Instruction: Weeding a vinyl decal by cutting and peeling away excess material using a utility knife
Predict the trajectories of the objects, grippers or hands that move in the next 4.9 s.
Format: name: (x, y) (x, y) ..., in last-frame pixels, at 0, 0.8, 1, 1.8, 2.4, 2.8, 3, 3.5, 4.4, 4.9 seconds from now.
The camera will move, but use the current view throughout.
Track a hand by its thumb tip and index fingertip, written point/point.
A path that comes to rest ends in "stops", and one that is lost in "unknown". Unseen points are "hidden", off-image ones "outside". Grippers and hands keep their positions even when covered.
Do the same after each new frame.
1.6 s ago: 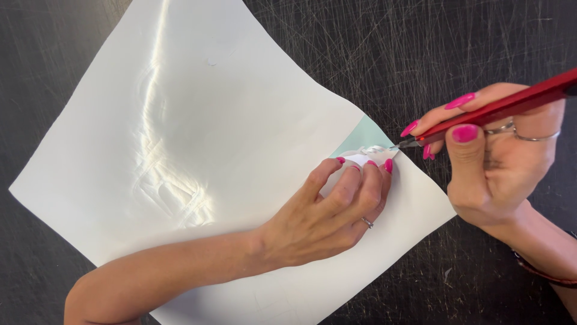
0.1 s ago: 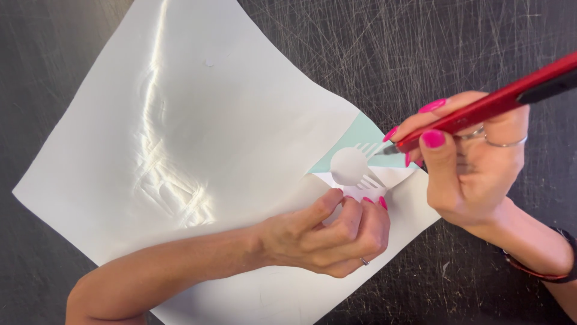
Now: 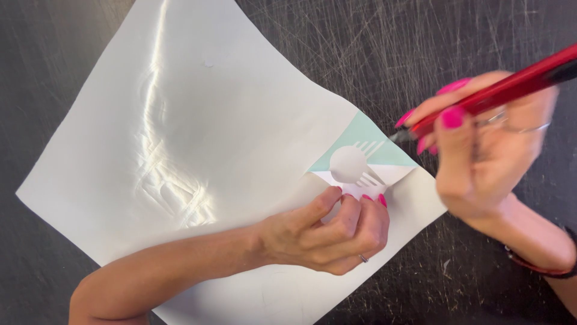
white vinyl sheet with mint backing: (231, 172) (235, 192) (236, 191) (246, 194) (249, 195) stops
red and black utility knife: (494, 97) (398, 253) (393, 252) stops
left hand: (374, 232)/(375, 205) (362, 185)/(378, 191) (362, 192)/(379, 190) (384, 179)/(388, 185) (390, 201)/(402, 201) (386, 197)/(401, 200) (390, 209)/(402, 212) (388, 200)/(404, 204) (391, 205)/(408, 207) (400, 233)/(410, 231)
right hand: (443, 109)/(462, 89) (396, 215)/(387, 184) (417, 239)/(387, 180) (419, 243)/(389, 182) (407, 234)/(388, 187) (391, 217)/(400, 188) (391, 219)/(401, 187) (387, 218)/(407, 185) (390, 222)/(411, 184) (391, 231)/(407, 184)

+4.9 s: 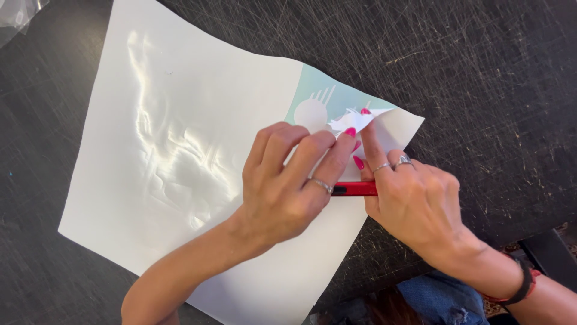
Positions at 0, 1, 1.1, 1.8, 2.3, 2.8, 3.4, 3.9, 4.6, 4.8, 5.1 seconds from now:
white vinyl sheet with mint backing: (223, 159) (211, 167) (208, 169) (203, 165) (203, 166) (203, 169) (204, 170) (204, 171) (200, 174) (196, 188) (190, 200)
red and black utility knife: (373, 189) (504, 138) (517, 60) (436, 37) (434, 35) (452, 14) (452, 27) (463, 19) (467, 30) (453, 35) (431, 55)
left hand: (339, 141)/(348, 137) (333, 159)/(341, 162) (335, 159)/(338, 160) (330, 163)/(332, 162) (336, 158)/(336, 152) (342, 178)/(336, 178) (344, 182)/(336, 178) (345, 182)/(338, 177) (345, 184)/(338, 182) (347, 189)/(337, 186) (339, 195)/(333, 193)
right hand: (372, 169)/(367, 118) (497, 167)/(463, 99) (503, 60)/(470, 35) (403, 46)/(425, 31) (391, 50)/(411, 39) (391, 49)/(411, 43) (385, 63)/(404, 56) (392, 59)/(410, 51) (402, 60)/(413, 55) (391, 70)/(403, 61) (382, 84)/(395, 74)

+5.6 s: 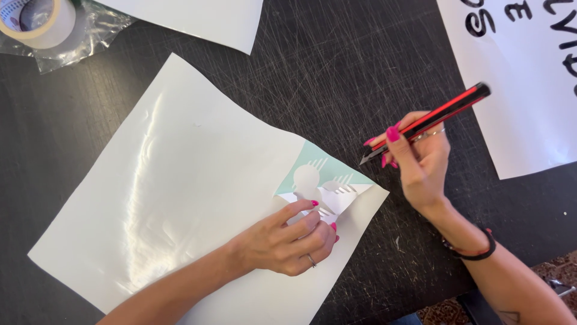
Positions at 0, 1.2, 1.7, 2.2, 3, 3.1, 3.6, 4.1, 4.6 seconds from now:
white vinyl sheet with mint backing: (209, 222) (221, 206) (226, 209) (242, 211) (238, 242) (240, 236) (267, 257) (246, 254) (245, 246)
red and black utility knife: (427, 122) (395, 138) (365, 255) (361, 237) (364, 256) (362, 236) (359, 198) (329, 218) (328, 219)
left hand: (336, 232)/(330, 232) (332, 241)/(333, 230) (326, 205)/(343, 202) (364, 174)/(356, 181) (323, 192)/(338, 193) (314, 184)/(333, 186) (288, 168)/(310, 169) (285, 161)/(289, 157) (296, 173)/(299, 169)
right hand: (388, 130)/(399, 129) (387, 139)/(384, 153) (365, 237)/(347, 210) (352, 221)/(352, 189) (345, 234)/(346, 199) (333, 241)/(345, 186) (369, 177)/(321, 182) (329, 202)/(301, 180) (315, 200)/(299, 182)

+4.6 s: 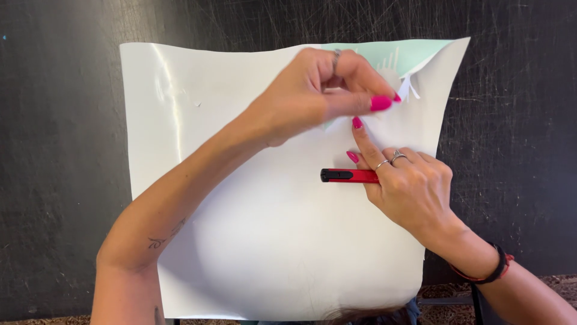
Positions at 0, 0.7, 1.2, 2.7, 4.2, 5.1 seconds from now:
white vinyl sheet with mint backing: (284, 182) (287, 183) (288, 184) (292, 194) (295, 190) (296, 189)
red and black utility knife: (378, 177) (372, 181) (372, 183) (365, 182) (370, 188) (372, 193)
left hand: (383, 109)/(388, 106) (378, 91)/(388, 85) (378, 79)/(382, 77) (389, 115)/(408, 110) (387, 104)/(406, 98) (387, 98)/(405, 95)
right hand: (367, 153)/(357, 128) (390, 167)/(349, 128) (383, 163)/(345, 129) (381, 166)/(372, 174) (387, 167)/(354, 144) (383, 170)/(356, 146)

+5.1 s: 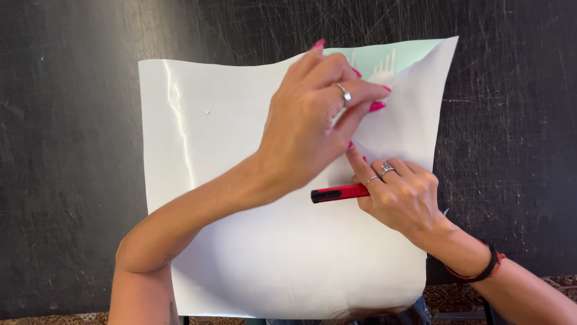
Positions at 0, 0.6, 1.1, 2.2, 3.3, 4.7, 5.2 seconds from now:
white vinyl sheet with mint backing: (293, 184) (294, 184) (295, 183) (291, 182) (284, 204) (282, 196) (282, 197)
left hand: (371, 96)/(386, 92) (364, 78)/(378, 74) (384, 102)/(400, 96) (370, 91)/(381, 88) (378, 94)/(392, 88) (369, 85)/(384, 76) (369, 87)/(384, 78)
right hand: (378, 167)/(350, 144) (367, 161)/(349, 141) (369, 163)/(351, 145) (371, 169)/(342, 149) (366, 169)/(348, 145) (357, 168)/(356, 160) (347, 166)/(369, 182)

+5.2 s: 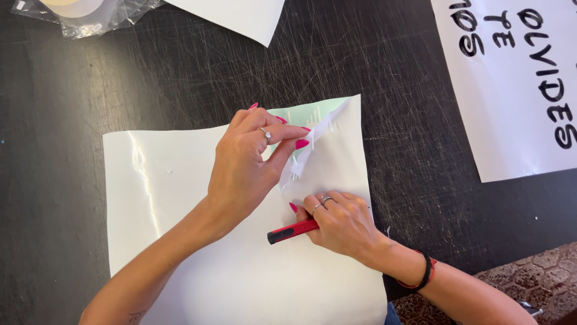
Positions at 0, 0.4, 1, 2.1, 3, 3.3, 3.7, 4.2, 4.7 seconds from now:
white vinyl sheet with mint backing: (242, 237) (242, 235) (241, 235) (241, 235) (242, 232) (241, 224) (239, 223) (250, 225) (254, 216)
red and black utility knife: (315, 224) (314, 223) (314, 223) (314, 223) (313, 220) (304, 207) (345, 184) (346, 180) (360, 170)
left hand: (296, 138)/(306, 131) (295, 138)/(305, 130) (297, 138)/(307, 131) (297, 138)/(307, 131) (295, 133)/(304, 126) (279, 123)/(288, 117) (289, 118)/(285, 121) (312, 113)/(304, 116) (302, 102)/(292, 111)
right hand: (297, 201)/(317, 213) (297, 202)/(316, 211) (297, 201)/(317, 212) (299, 203)/(313, 213) (299, 203)/(311, 211) (295, 189)/(308, 202) (329, 164)/(326, 164) (344, 167)/(315, 145) (346, 155)/(333, 132)

